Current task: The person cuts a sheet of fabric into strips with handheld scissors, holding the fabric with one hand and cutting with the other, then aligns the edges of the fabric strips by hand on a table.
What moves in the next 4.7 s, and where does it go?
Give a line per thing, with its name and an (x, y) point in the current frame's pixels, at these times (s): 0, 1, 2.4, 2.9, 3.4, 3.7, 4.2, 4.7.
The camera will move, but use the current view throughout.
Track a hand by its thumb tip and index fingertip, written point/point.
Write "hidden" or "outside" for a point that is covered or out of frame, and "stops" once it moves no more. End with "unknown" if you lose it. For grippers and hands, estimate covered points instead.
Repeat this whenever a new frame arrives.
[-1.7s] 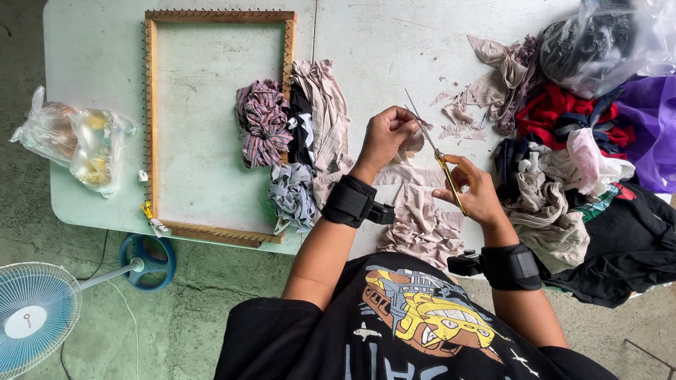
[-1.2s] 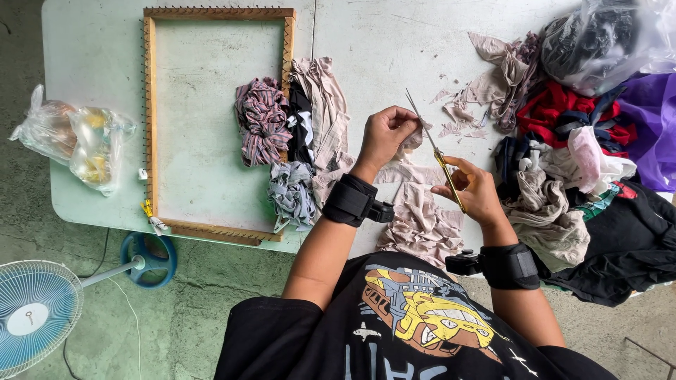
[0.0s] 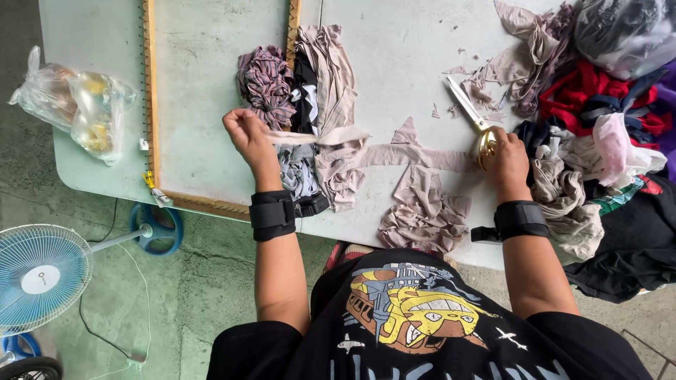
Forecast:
long pale pink fabric strip: (354, 146) (454, 147) (429, 134) (437, 130) (418, 123) (408, 134) (425, 151) (429, 150)
left hand: (249, 110)/(250, 113) (414, 156)/(415, 156) (423, 138)/(419, 139) (395, 121)/(390, 127) (416, 126)/(414, 119) (392, 112)/(389, 121) (381, 117)/(378, 129) (427, 145)/(419, 153)
right hand: (487, 155)/(492, 129) (507, 144)/(508, 140) (454, 121)/(458, 115) (446, 122)/(451, 122) (424, 124)/(424, 122) (414, 154)/(414, 127) (462, 177)/(462, 171) (427, 160)/(426, 132)

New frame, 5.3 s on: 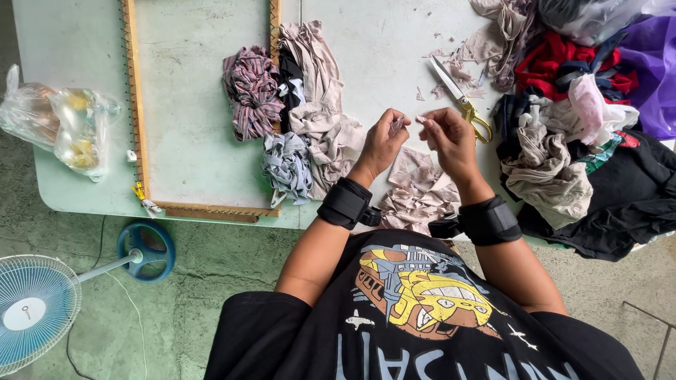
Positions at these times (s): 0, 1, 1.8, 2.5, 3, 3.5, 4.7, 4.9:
long pale pink fabric strip: (420, 120) (425, 124) (426, 125) (422, 132) (411, 133) (423, 138) (419, 144) (418, 139)
left hand: (407, 128)/(405, 125) (421, 126)/(422, 121) (419, 128)/(418, 127) (411, 129)/(410, 127) (407, 128)/(410, 127) (416, 136)/(418, 132) (415, 148)/(415, 144) (414, 143)/(414, 140)
right hand: (423, 120)/(421, 120) (426, 121)/(427, 122) (432, 120)/(434, 121) (419, 141)/(422, 122) (412, 142)/(414, 136) (426, 135)/(426, 134) (419, 138)/(419, 138) (418, 136)/(419, 136)

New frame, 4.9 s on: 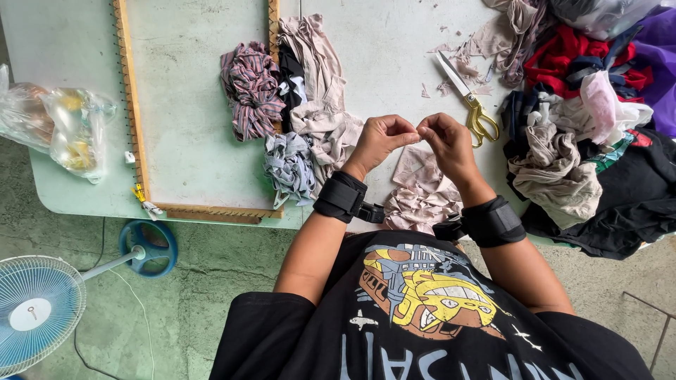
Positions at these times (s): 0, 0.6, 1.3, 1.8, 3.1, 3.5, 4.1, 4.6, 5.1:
long pale pink fabric strip: (419, 135) (420, 127) (415, 131) (415, 131) (422, 125) (415, 144) (419, 145) (425, 149) (427, 150)
left hand: (416, 139)/(416, 136) (418, 127)/(414, 124) (413, 125)/(419, 133) (412, 126)/(418, 130) (423, 124)/(419, 123) (417, 134)/(406, 137) (417, 148)/(423, 139) (428, 149)/(425, 155) (423, 152)/(421, 161)
right hand: (420, 132)/(421, 132) (421, 129)/(424, 129) (418, 134)/(422, 127) (416, 134)/(421, 126) (425, 127)/(421, 107) (421, 144)/(422, 154) (425, 148)/(426, 151) (427, 143)/(445, 155) (434, 148)/(462, 159)

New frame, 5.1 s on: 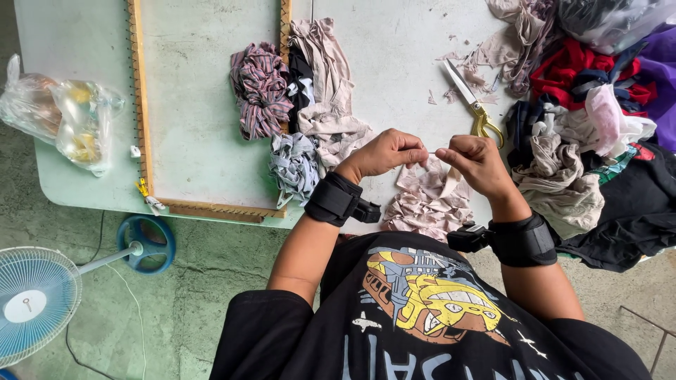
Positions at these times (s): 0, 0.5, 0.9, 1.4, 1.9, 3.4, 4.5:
gold-handled scissors: (477, 108) (477, 108) (477, 108) (477, 108) (477, 108) (445, 119) (465, 105)
long pale pink fabric strip: (431, 154) (427, 149) (429, 143) (426, 125) (425, 122) (412, 133) (428, 124)
left hand: (426, 157)/(424, 165) (424, 153)/(426, 159) (429, 154)/(432, 158) (424, 132)/(432, 130) (424, 126)/(430, 125) (418, 97)/(418, 96) (416, 108)/(420, 104)
right hand: (438, 153)/(465, 164) (428, 153)/(430, 146) (429, 144)/(431, 143) (427, 140)/(421, 136) (432, 133)/(426, 142) (445, 172)/(452, 122) (454, 143)/(459, 110)

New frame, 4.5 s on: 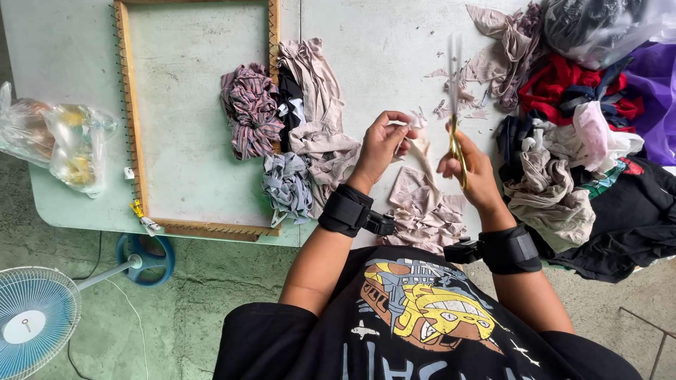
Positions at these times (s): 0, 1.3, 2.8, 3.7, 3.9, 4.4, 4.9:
gold-handled scissors: (453, 125) (437, 143) (457, 144) (462, 152) stops
long pale pink fabric strip: (418, 142) (420, 145) (404, 151) (437, 161) (424, 167) (446, 155) (425, 164)
left hand: (406, 127)/(410, 123) (413, 118)/(414, 116) (387, 151)/(377, 141) (339, 154)/(333, 162) (398, 167)/(394, 172) (348, 156)/(340, 161) (388, 178)/(389, 177)
right hand: (444, 162)/(448, 129) (429, 181)/(441, 145) (461, 179)/(462, 146) (536, 163)/(542, 158) (452, 180)/(455, 148) (552, 147)/(550, 150) (460, 178)/(463, 160)

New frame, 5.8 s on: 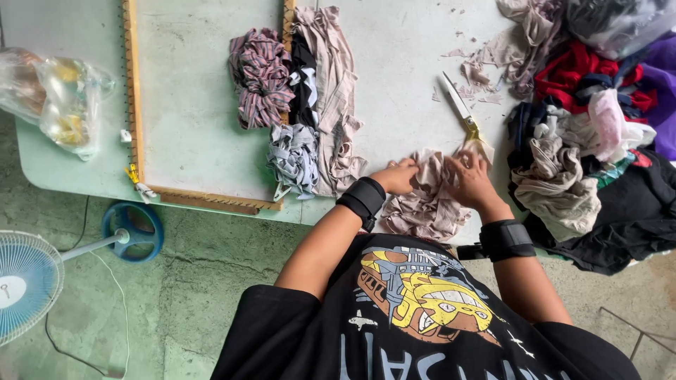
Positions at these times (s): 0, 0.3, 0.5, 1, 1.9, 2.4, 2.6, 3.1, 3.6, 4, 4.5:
gold-handled scissors: (469, 122) (469, 122) (469, 122) (469, 120) (447, 135) (479, 95) (461, 102) (448, 76) (452, 77) (460, 79) (445, 85)
small pale pink fabric piece: hidden hidden hidden hidden hidden (373, 112) (398, 104) (420, 120) (421, 128) (415, 128) (424, 140)
left hand: (409, 190)/(418, 168) (378, 158)/(385, 151) (333, 132)/(329, 122) (328, 115)/(326, 117) (327, 124)/(323, 125) (372, 98)/(373, 90) (401, 115)/(405, 85) (420, 140)/(426, 95) (424, 139)/(420, 94) (411, 131)/(417, 101) (407, 127)/(417, 105)
right hand: (451, 185)/(443, 157) (438, 202)/(428, 190) (447, 184)/(440, 166) (474, 161)/(477, 147) (453, 170)/(449, 145) (472, 137)/(482, 108) (451, 148)/(459, 117) (422, 130)/(436, 99) (422, 129)/(440, 97) (431, 128)/(448, 99) (429, 139)/(437, 102)

